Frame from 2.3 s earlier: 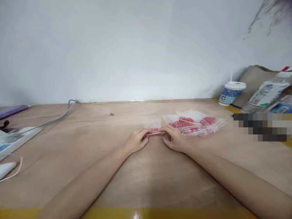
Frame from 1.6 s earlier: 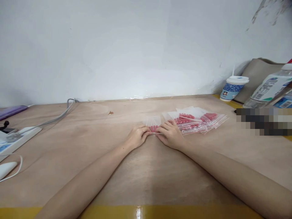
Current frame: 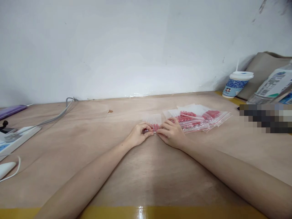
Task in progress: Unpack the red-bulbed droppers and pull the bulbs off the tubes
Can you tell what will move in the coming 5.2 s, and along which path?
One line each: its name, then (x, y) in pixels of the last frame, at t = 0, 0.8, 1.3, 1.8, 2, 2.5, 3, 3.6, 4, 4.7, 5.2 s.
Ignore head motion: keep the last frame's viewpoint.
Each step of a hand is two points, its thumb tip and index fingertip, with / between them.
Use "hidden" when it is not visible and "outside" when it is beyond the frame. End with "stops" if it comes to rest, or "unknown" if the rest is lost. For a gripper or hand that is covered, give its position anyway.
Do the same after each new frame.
clear zip bag: (153, 125) (154, 124) (154, 124) (153, 125) (151, 127) (149, 136) (152, 130) (147, 128) (145, 127) (133, 123) (133, 124)
bunch of red-bulbed droppers: hidden hidden hidden hidden hidden hidden hidden hidden (152, 124) (164, 107) (151, 118)
left hand: (154, 133)/(153, 134) (155, 132)/(154, 133) (155, 130)/(156, 133) (151, 126)/(151, 128) (144, 121)/(145, 123) (151, 143)/(154, 129) (146, 135)/(148, 126) (143, 132)/(144, 126) (139, 130)/(140, 126) (121, 123)/(126, 120) (133, 126)/(133, 120)
right hand: (158, 131)/(158, 133) (158, 131)/(159, 131) (158, 130)/(157, 132) (157, 132)/(157, 134) (160, 138)/(158, 140) (162, 132)/(159, 129) (167, 128)/(165, 128) (155, 132)/(154, 130) (149, 128)/(150, 128) (163, 106)/(162, 106) (151, 124)/(148, 123)

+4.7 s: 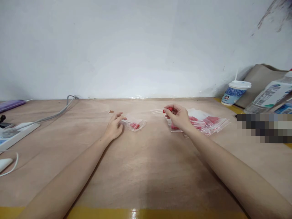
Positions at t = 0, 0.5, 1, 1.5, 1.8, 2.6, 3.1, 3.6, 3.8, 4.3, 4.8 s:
clear zip bag: (134, 125) (134, 126) (136, 125) (136, 125) (134, 129) (132, 130) (133, 129) (134, 132) (131, 132) (120, 121) (111, 123)
bunch of red-bulbed droppers: (166, 110) (153, 120) (151, 123) stops
bunch of red-bulbed droppers: hidden hidden hidden hidden hidden (137, 131) (141, 129) (165, 108) (158, 116) (149, 119) (141, 122)
left hand: (122, 124)/(127, 121) (134, 128)/(134, 122) (130, 131)/(139, 124) (129, 132)/(138, 125) (130, 133)/(135, 126) (130, 132)/(137, 124) (133, 130)/(138, 124) (129, 140)/(135, 129) (128, 125)/(132, 119) (125, 131)/(128, 129) (115, 121)/(114, 117)
right hand: (165, 110)/(164, 110) (152, 126)/(148, 125) (151, 128)/(150, 120) (148, 131)/(148, 131) (139, 133)/(141, 132) (137, 134)/(138, 133) (141, 133)/(139, 130) (170, 109)/(167, 105) (161, 118)/(155, 115) (144, 123)/(139, 119) (145, 125)/(147, 123)

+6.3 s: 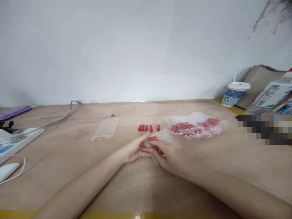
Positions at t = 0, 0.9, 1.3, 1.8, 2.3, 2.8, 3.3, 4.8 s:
clear zip bag: (162, 144) (158, 148) (159, 148) (160, 149) (163, 152) (164, 153) (163, 153) (158, 148)
left hand: (152, 134)/(158, 141) (148, 146)/(148, 141) (150, 147)/(150, 143) (148, 146)/(149, 143) (147, 146)/(149, 146) (147, 146)/(148, 147) (150, 141)/(147, 146) (153, 145)/(155, 143)
right hand: (154, 149)/(148, 145) (149, 141)/(145, 141) (148, 141)/(147, 143) (150, 141)/(149, 143) (152, 141)/(150, 139) (150, 143)/(150, 142) (151, 139)/(151, 140) (165, 150)/(162, 144)

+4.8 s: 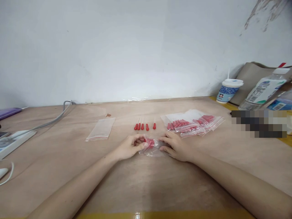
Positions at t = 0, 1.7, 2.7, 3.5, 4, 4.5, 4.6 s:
bunch of red-bulbed droppers: (148, 141) hidden (133, 126) stops

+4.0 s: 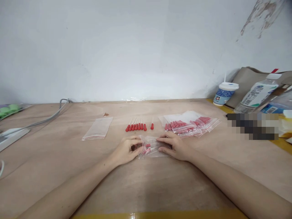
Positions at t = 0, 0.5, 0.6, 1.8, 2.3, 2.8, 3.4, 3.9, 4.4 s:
clear zip bag: (154, 147) (155, 149) (155, 148) (152, 146) (152, 146) (153, 152) (153, 152) (143, 138) (100, 128)
clear zip bag: hidden hidden hidden hidden hidden hidden hidden (181, 123) (189, 123)
bunch of red-bulbed droppers: (149, 147) (145, 152) (144, 151) (122, 126) (125, 126) stops
left hand: (146, 148)/(148, 146) (145, 155)/(147, 153) (144, 155)/(147, 153) (124, 131)/(125, 127) (124, 132)/(126, 125) (147, 151)/(154, 138) (144, 143)/(144, 139) (137, 137)/(134, 138) (101, 122)/(95, 115)
right hand: (160, 150)/(156, 141) (160, 150)/(155, 142) (160, 150)/(155, 142) (161, 150)/(156, 141) (161, 151)/(155, 142) (163, 163)/(154, 142) (166, 143)/(163, 137) (182, 129)/(176, 123) (188, 126)/(183, 120)

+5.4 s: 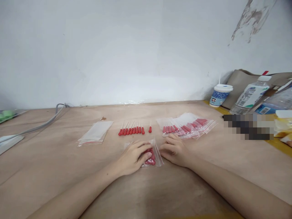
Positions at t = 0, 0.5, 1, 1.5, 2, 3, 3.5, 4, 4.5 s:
bunch of red-bulbed droppers: hidden hidden hidden hidden (146, 145) (154, 142) (158, 140) (160, 114) (147, 126)
left hand: (150, 154)/(156, 146) (151, 151)/(158, 151) (154, 154)/(155, 155) (147, 147)/(149, 148) (141, 159)/(145, 142) (140, 156)/(142, 146) stops
right hand: (160, 151)/(160, 151) (160, 154)/(161, 157) (159, 154)/(157, 158) (160, 152)/(159, 155) (156, 147)/(154, 150) (156, 146)/(155, 139) (161, 137)/(161, 133) (161, 115)/(161, 112) (145, 130)/(145, 129)

